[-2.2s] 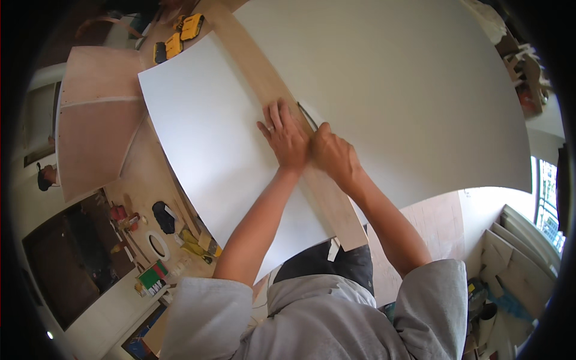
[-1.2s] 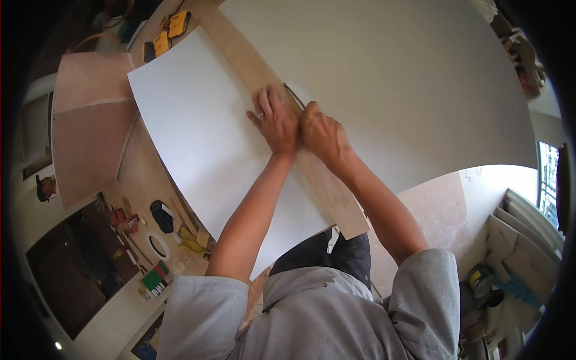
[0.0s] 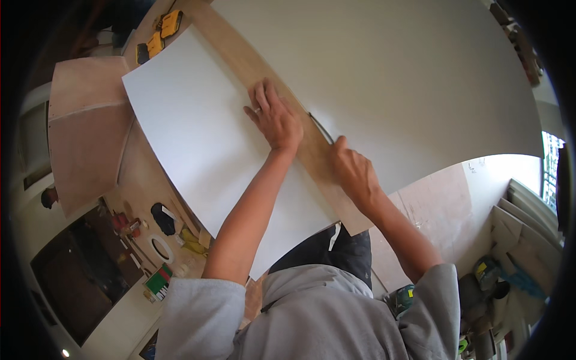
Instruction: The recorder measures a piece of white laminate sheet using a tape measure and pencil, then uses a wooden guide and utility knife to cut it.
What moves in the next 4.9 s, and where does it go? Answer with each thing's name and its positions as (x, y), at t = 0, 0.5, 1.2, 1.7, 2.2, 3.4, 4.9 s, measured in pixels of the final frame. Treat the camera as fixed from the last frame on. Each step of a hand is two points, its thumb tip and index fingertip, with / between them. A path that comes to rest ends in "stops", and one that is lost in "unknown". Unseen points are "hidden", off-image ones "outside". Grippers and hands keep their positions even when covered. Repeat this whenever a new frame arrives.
metal scoring knife: (325, 133) (308, 106) (334, 144) (373, 176) (380, 192) (359, 181) (358, 188)
left hand: (282, 96)/(270, 80) (284, 95)/(273, 81) (283, 94)/(272, 80) (283, 93)/(274, 80) (289, 98)/(279, 86) (301, 102)/(278, 88) (301, 98)/(279, 85)
right hand: (343, 154)/(344, 154) (326, 127)/(327, 128) (350, 165)/(353, 165) (376, 189)/(382, 194) (384, 206)/(388, 207) (367, 193)/(376, 196) (372, 209)/(375, 212)

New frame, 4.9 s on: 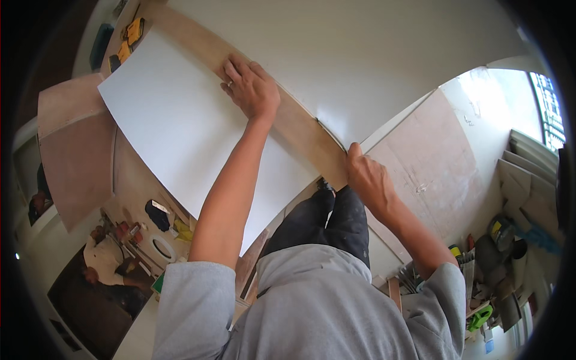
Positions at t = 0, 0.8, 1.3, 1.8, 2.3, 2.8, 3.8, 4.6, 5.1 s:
metal scoring knife: (335, 139) (348, 150) (326, 123) (349, 155) (354, 155) (351, 152) (382, 157) (360, 161) (351, 155)
right hand: (355, 159)/(359, 161) (359, 169)/(370, 169) (344, 143)/(351, 145) (364, 171)/(373, 173) (366, 172)/(376, 171) (360, 167)/(371, 169) (381, 175)/(384, 173) (367, 170)/(375, 166) (362, 172)/(365, 163)

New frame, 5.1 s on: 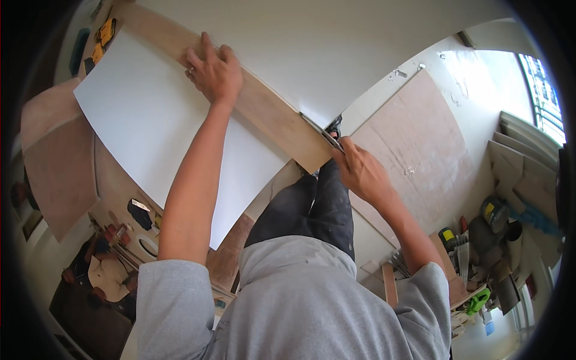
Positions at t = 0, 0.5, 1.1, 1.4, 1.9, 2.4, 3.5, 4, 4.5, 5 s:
metal scoring knife: (324, 133) (334, 142) (357, 177) (337, 139) (310, 122) (352, 162) (365, 174) (362, 158) (306, 106) hidden
left hand: (224, 46)/(205, 34) (225, 46)/(206, 33) (225, 48)/(204, 35) (224, 48)/(205, 34) (225, 47)/(205, 34) (223, 48)/(204, 35) (225, 46)/(205, 33) (226, 49)/(193, 41) (210, 44)/(173, 57) (196, 52)/(175, 55)
right hand: (337, 151)/(340, 141) (344, 160)/(353, 153) (363, 183)/(374, 185) (345, 154)/(358, 157) (333, 143)/(343, 145) (360, 176)/(371, 180) (371, 188)/(381, 191) (357, 175)/(369, 176) (309, 127)/(324, 114) unknown

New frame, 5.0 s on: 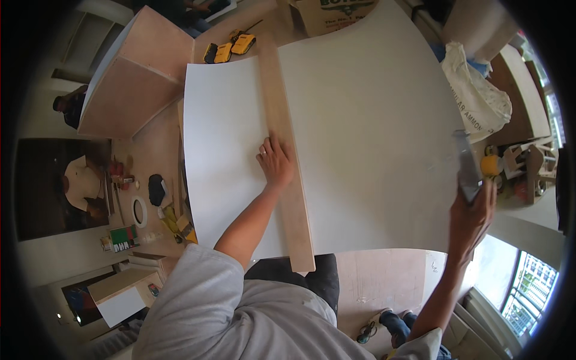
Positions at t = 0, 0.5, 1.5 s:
metal scoring knife: (469, 169) (469, 137) (322, 101)
left hand: (287, 143)/(273, 130) (290, 143)/(283, 127) (300, 141)/(290, 124)
right hand: (459, 183)/(474, 176) (464, 157)/(469, 150) (328, 169)/(350, 136)

